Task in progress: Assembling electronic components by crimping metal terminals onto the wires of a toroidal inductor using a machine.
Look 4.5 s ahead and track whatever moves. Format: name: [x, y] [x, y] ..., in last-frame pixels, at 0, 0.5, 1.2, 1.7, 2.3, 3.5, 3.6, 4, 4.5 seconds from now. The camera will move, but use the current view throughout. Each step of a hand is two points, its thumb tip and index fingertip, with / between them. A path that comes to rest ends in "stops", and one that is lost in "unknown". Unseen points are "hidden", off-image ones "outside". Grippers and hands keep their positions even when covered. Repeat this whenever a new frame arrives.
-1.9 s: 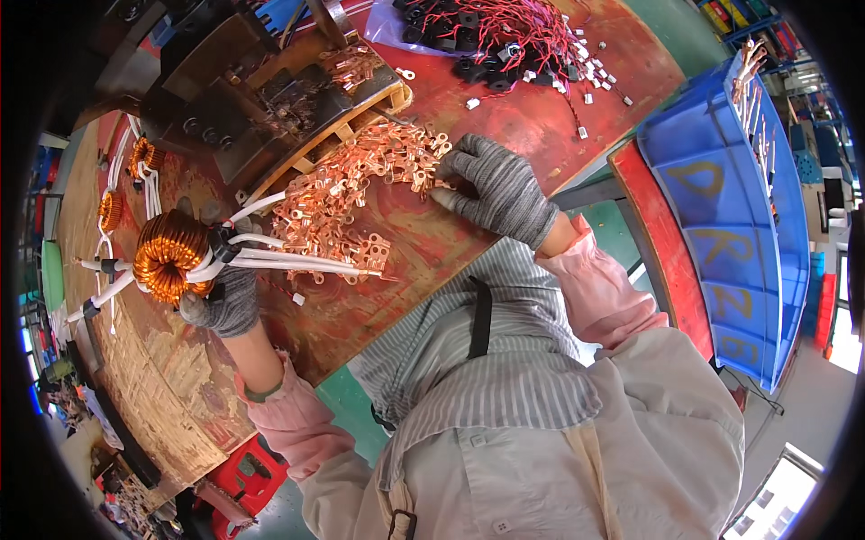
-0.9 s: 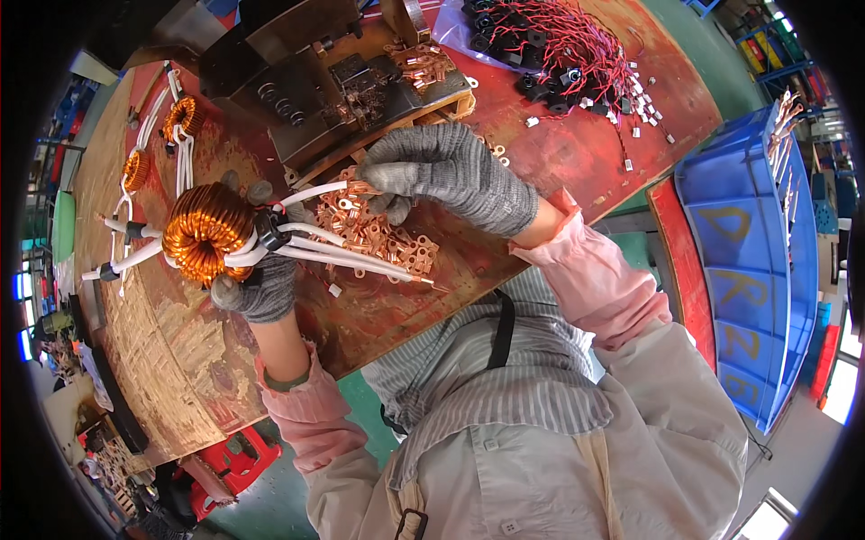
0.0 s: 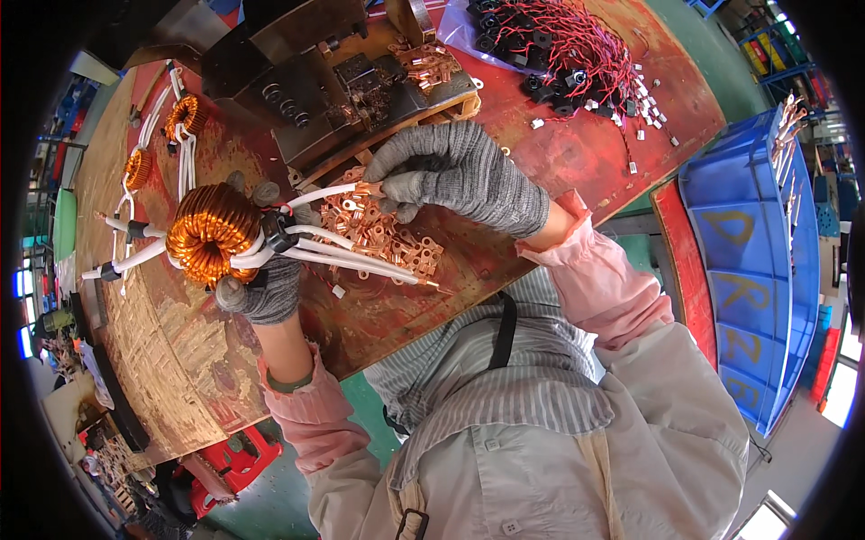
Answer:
copper toroidal inductor with white leads: [215, 235] [214, 236] [211, 202] [200, 200] [193, 207] [192, 213] [190, 218] [190, 231] [221, 212]
copper ring terminal: [369, 189] [362, 194] [360, 112] [343, 108] [338, 103] [333, 140] [332, 142] hidden hidden
left hand: [216, 289]/[214, 205] [203, 303]/[212, 197] [229, 251]/[219, 175] [213, 232]/[198, 179] [202, 238]/[204, 189] [193, 267]/[188, 184] [189, 272]/[187, 186] [193, 289]/[185, 193] [205, 275]/[212, 201]
right hand: [397, 182]/[381, 176] [383, 187]/[365, 179] [382, 109]/[373, 97] [353, 99]/[349, 89] [350, 93]/[350, 86] [372, 225]/[379, 175] [361, 264]/[361, 214] [360, 246]/[352, 210] [389, 183]/[401, 162]

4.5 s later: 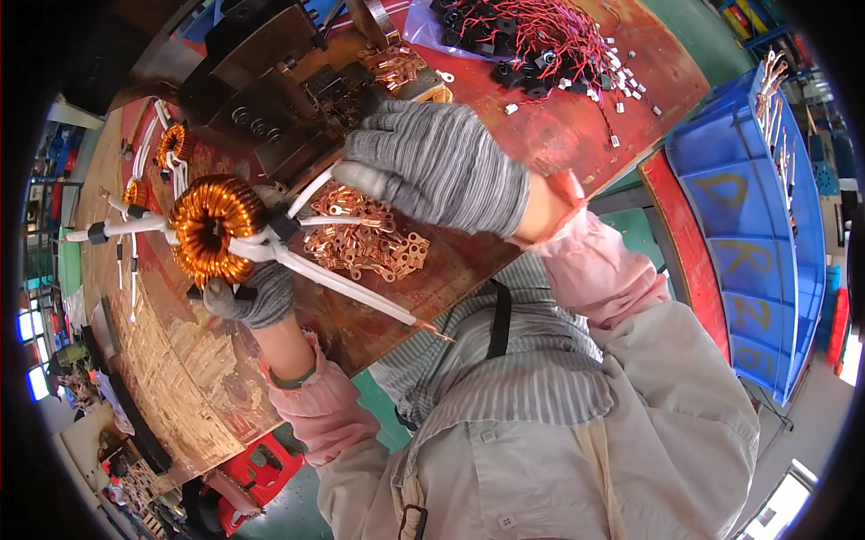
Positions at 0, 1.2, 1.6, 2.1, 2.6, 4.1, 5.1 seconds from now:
copper toroidal inductor with white leads: [218, 228] [217, 205] [213, 213] [214, 210] [210, 213] [202, 226] [205, 225]
copper ring terminal: hidden hidden [362, 155] [353, 158] [344, 153] [311, 111] hidden
left hand: [207, 289]/[209, 219] [203, 259]/[219, 189] [203, 270]/[209, 203] [203, 275]/[213, 200] [207, 274]/[215, 202] [222, 254]/[201, 213] [225, 255]/[217, 209]
right hand: [363, 182]/[375, 161] [387, 185]/[393, 160] [383, 159]/[371, 147] [374, 154]/[367, 143] [376, 143]/[360, 141] [322, 101]/[323, 94] [368, 48]/[374, 45]

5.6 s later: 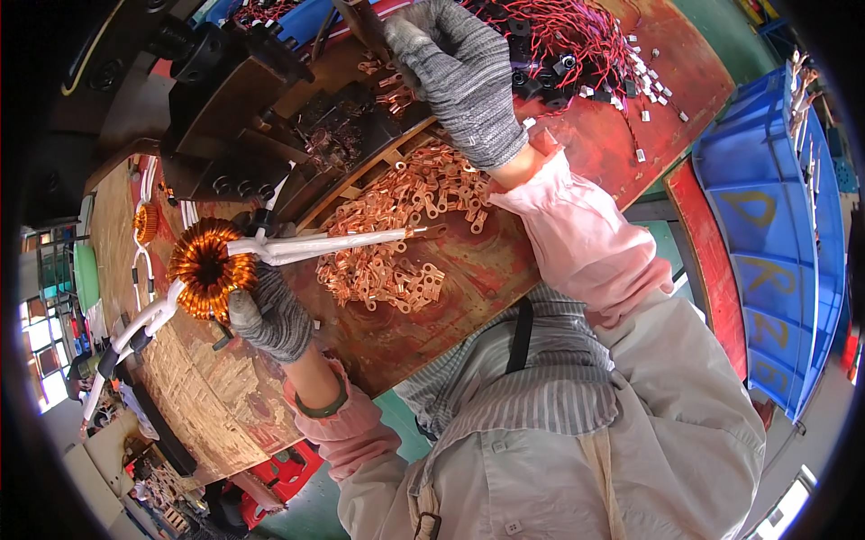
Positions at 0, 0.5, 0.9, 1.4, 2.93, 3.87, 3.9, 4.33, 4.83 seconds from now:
copper toroidal inductor with white leads: [214, 267] [208, 323] [234, 409] [644, 532] hidden hidden hidden hidden hidden
copper toroidal inductor with white leads: [169, 183] [169, 183] [169, 183] [169, 183] [246, 327] [321, 477] [327, 486] [216, 385] [222, 299]
left hand: [234, 300]/[212, 251] [234, 373]/[192, 295] [260, 440]/[205, 355] [681, 450]/[711, 333] [298, 363]/[284, 354] [327, 458]/[305, 396] [338, 471]/[310, 410] [247, 426]/[233, 340] [250, 343]/[252, 266]
right hand: [401, 23]/[399, 32] [346, 231]/[348, 178] [436, 363]/[411, 323] [648, 314]/[706, 210] [342, 383]/[312, 368] [439, 386]/[437, 360] [441, 386]/[438, 362] [545, 126]/[547, 131] [607, 11]/outside

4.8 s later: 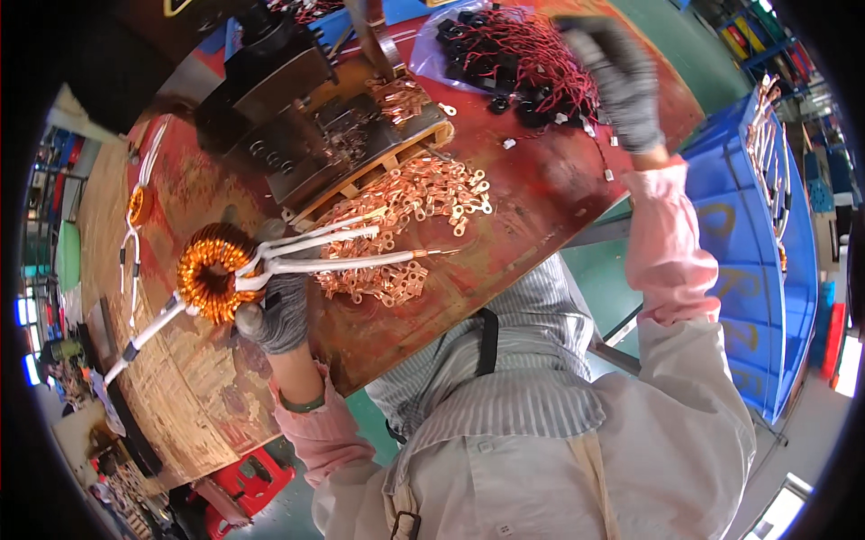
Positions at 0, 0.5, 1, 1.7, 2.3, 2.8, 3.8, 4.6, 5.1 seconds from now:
copper toroidal inductor with white leads: [220, 271] [221, 266] [231, 263] [238, 346] [259, 346] [315, 360] [211, 257] [210, 260] [179, 248]
black sensor ring with red wires: hidden hidden hidden [482, 259] [481, 289] [409, 380] [265, 235] [259, 236] hidden
copper ring terminal: hidden hidden hidden hidden hidden hidden hidden [364, 196] [327, 154]
left hand: [238, 322]/[249, 251] [240, 309]/[257, 241] [256, 302]/[267, 237] [296, 393]/[274, 308] [318, 398]/[293, 317] [386, 418]/[355, 332] [222, 302]/[236, 238] [222, 292]/[230, 241] [198, 267]/[204, 229]
right hand: [577, 46]/[567, 36] outside unknown

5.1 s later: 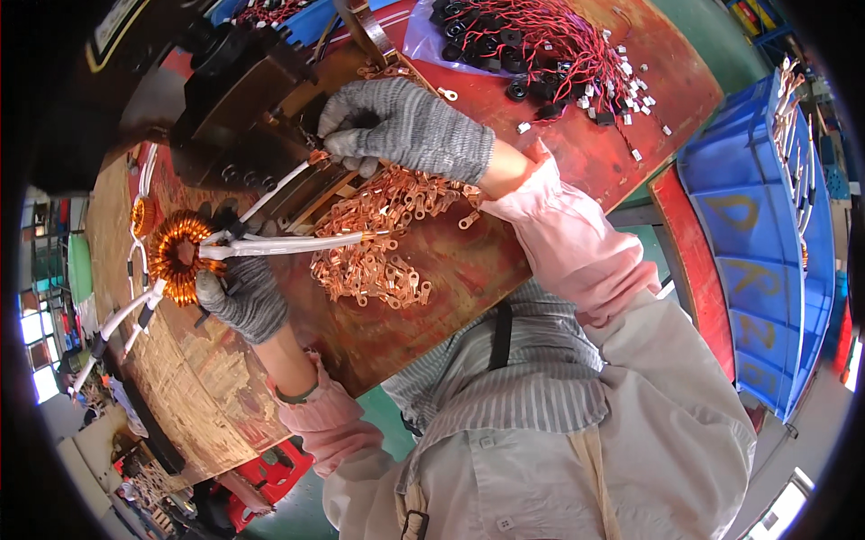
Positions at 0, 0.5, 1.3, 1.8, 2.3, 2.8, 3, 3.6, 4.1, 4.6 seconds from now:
copper toroidal inductor with white leads: [184, 255] [188, 250] [188, 251] [191, 281] [196, 289] [185, 285] [184, 286] [192, 282] [193, 280] [192, 257]
copper ring terminal: [319, 157] [313, 145] [331, 205] [341, 234] [369, 385] [355, 274] [341, 278] [360, 300] [364, 311] [340, 243]
copper ring terminal: hidden hidden hidden hidden hidden hidden hidden [372, 199] [339, 220] [319, 166]
left hand: [199, 281]/[203, 241] [201, 274]/[197, 235] [199, 277]/[196, 242] [201, 329]/[193, 242] [218, 352]/[199, 256] [199, 332]/[184, 249] [199, 337]/[189, 246] [202, 338]/[206, 235] [203, 322]/[204, 239] [194, 318]/[191, 237]
right hand: [332, 143]/[327, 137] [317, 132]/[316, 127] [352, 90]/[360, 79] [364, 258]/[350, 243] [439, 152]/[428, 181] [417, 222]/[411, 197] [414, 216]/[408, 194] [387, 217]/[391, 194] [362, 227]/[344, 207] [343, 155]/[332, 147]

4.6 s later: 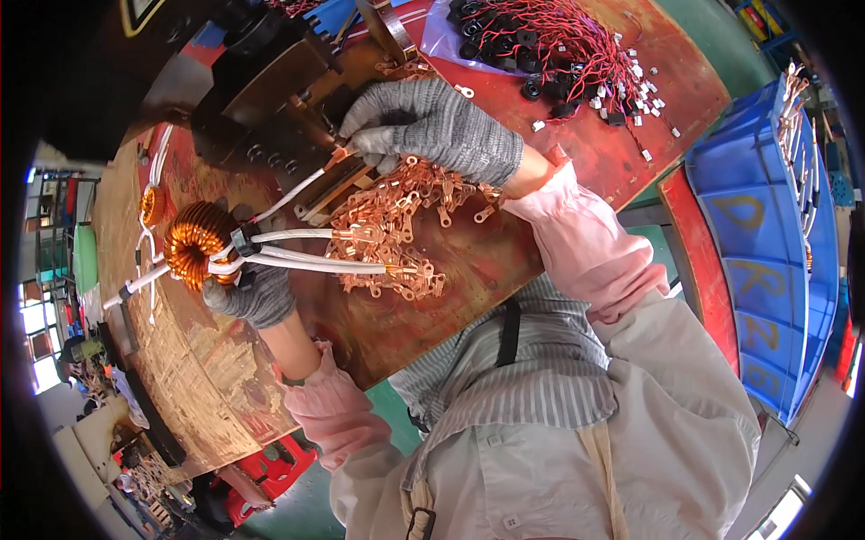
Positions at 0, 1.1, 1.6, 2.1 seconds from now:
copper toroidal inductor with white leads: [204, 244] [204, 237] [205, 237] [257, 287]
copper ring terminal: [354, 235] [325, 214] [332, 211] hidden
left hand: [203, 306]/[204, 225] [195, 291]/[204, 223] [197, 288]/[208, 221] [295, 324]/[267, 264]
right hand: [364, 145]/[352, 137] [359, 90]/[364, 78] [395, 59]/[401, 56] [373, 381]/[317, 352]

